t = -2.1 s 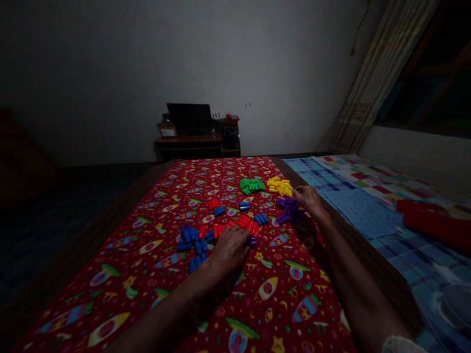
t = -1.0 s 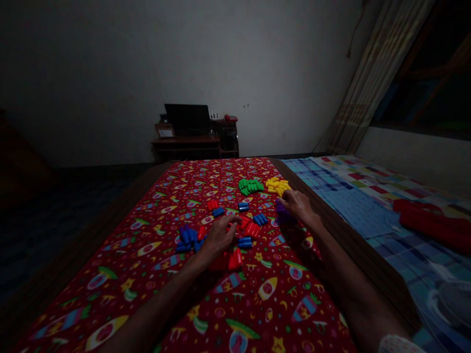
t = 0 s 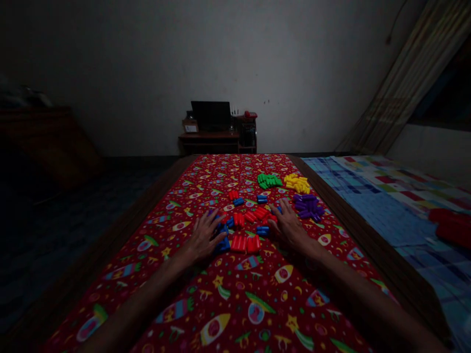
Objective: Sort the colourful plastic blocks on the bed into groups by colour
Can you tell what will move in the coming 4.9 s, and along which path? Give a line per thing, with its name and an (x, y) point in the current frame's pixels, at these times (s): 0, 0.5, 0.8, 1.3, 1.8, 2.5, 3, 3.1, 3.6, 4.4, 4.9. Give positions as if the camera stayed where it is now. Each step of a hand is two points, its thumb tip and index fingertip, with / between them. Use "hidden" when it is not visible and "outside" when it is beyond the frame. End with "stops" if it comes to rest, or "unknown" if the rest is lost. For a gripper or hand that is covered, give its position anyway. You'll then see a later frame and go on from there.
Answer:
pile of red blocks: (248, 220) (235, 232) (240, 232) stops
purple block: (211, 212) (211, 212) (208, 210) (228, 201) (299, 199) hidden hidden hidden hidden hidden hidden
left hand: (224, 235)/(224, 218) (228, 245)/(221, 212) (208, 215)/(210, 205) (228, 206)/(224, 194) (225, 202)/(229, 200) (204, 206)/(208, 202) (210, 206)/(216, 204) (213, 208)/(219, 206) (219, 214)/(223, 207) (229, 210)/(231, 202) (229, 210)/(229, 205)
right hand: (271, 221)/(268, 209) (245, 217)/(242, 204) (255, 199)/(253, 197) (235, 207)/(233, 201) (300, 202)/(300, 209) (237, 188)/(235, 189) (229, 202)/(227, 203) (231, 212)/(231, 209) (266, 200)/(265, 201) (249, 202)/(247, 205) (247, 199)/(244, 202)

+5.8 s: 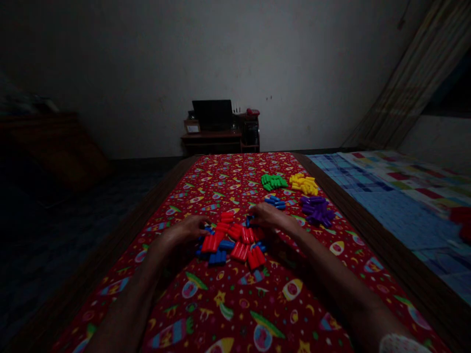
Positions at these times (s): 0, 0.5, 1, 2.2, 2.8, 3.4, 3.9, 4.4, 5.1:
left hand: (207, 232)/(211, 227) (213, 217)/(213, 206) (235, 219)/(236, 204) (232, 234)/(237, 229) (240, 230)/(244, 226) (244, 224)/(244, 217) (231, 213)/(232, 211) (212, 263)/(220, 250) (208, 259)/(212, 240)
right hand: (254, 219)/(252, 217) (270, 201)/(266, 201) (249, 204)/(244, 204) (262, 245)/(251, 239) (285, 195)/(279, 193) (250, 217)/(243, 218) (281, 197)/(279, 200) (261, 204)/(259, 210) (235, 246)/(224, 240)

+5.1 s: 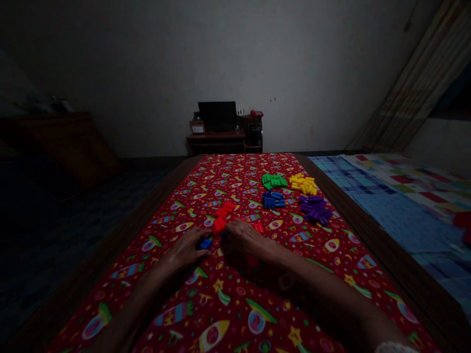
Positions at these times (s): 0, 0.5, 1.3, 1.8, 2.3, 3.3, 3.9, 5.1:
pile of red blocks: (224, 218) (224, 218) (224, 218) (224, 218) (224, 218) (241, 241) (249, 241) (242, 242)
left hand: (208, 251)/(213, 233) (216, 245)/(216, 234) (222, 246)/(222, 235) (228, 238)/(225, 224) (219, 231)/(221, 222) (235, 217)/(239, 217) (247, 253)/(255, 236) (228, 232)/(235, 220)
right hand: (233, 239)/(223, 233) (234, 248)/(224, 236) (279, 208)/(277, 201) (231, 246)/(221, 245) (269, 209)/(267, 208) (233, 240)/(225, 224) (253, 266)/(247, 252) (291, 236)/(285, 228)

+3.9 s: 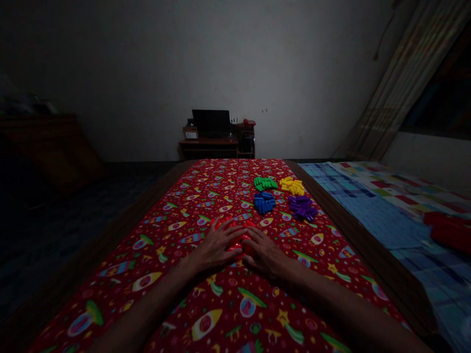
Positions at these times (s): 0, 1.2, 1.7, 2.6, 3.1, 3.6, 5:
pile of red blocks: (241, 236) (235, 239) (232, 240) (233, 241) (232, 243) (245, 244) (276, 224)
left hand: (240, 248)/(247, 232) (221, 230)/(228, 218) (222, 228)/(226, 219) (223, 229)/(229, 219) (223, 228)/(227, 220) (239, 238)/(242, 229) (245, 255)/(251, 233)
right hand: (245, 260)/(239, 247) (280, 232)/(275, 225) (253, 254)/(241, 244) (252, 239)/(246, 230) (280, 222)/(280, 225) (260, 238)/(254, 226) (275, 226)/(269, 216)

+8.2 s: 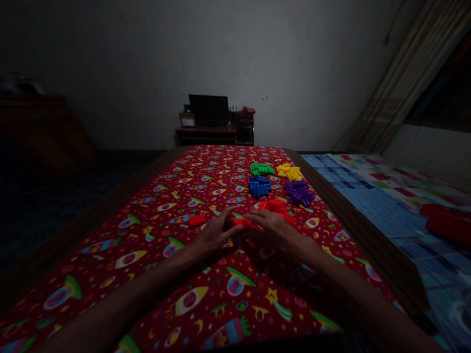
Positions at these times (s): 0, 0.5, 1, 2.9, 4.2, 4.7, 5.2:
pile of yellow blocks: (290, 172) (290, 172) (290, 172) (290, 172) (290, 172) (290, 172) (277, 171)
pile of red blocks: (274, 208) (270, 214) (269, 216) (275, 212) stops
left hand: (242, 226)/(240, 209) (222, 214)/(225, 207) (226, 221)/(225, 215) (177, 202)/(181, 200) (176, 203)/(180, 201) (175, 203)/(177, 204) (169, 210)/(173, 208)
right hand: (255, 229)/(247, 221) (271, 206)/(270, 208) (266, 212)/(265, 212) unknown

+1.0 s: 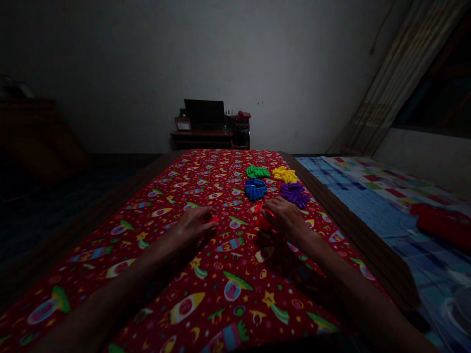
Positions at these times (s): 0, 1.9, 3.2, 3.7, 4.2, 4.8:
pile of green blocks: (258, 172) (258, 172) (258, 172) (258, 172) (258, 172) (212, 193)
pile of yellow blocks: (286, 175) (286, 175) (286, 175) (286, 175) (273, 174) (225, 188)
pile of purple blocks: (295, 194) (295, 194) (295, 194) (295, 194) (295, 194) (256, 190)
pile of blue blocks: (255, 189) (255, 189) (255, 189) (255, 189) (255, 189) (244, 197)
left hand: (223, 225)/(222, 219) (172, 207)/(176, 205) (172, 207)/(175, 206) (170, 208)/(172, 209) (164, 214)/(168, 213) (171, 208)/(174, 209)

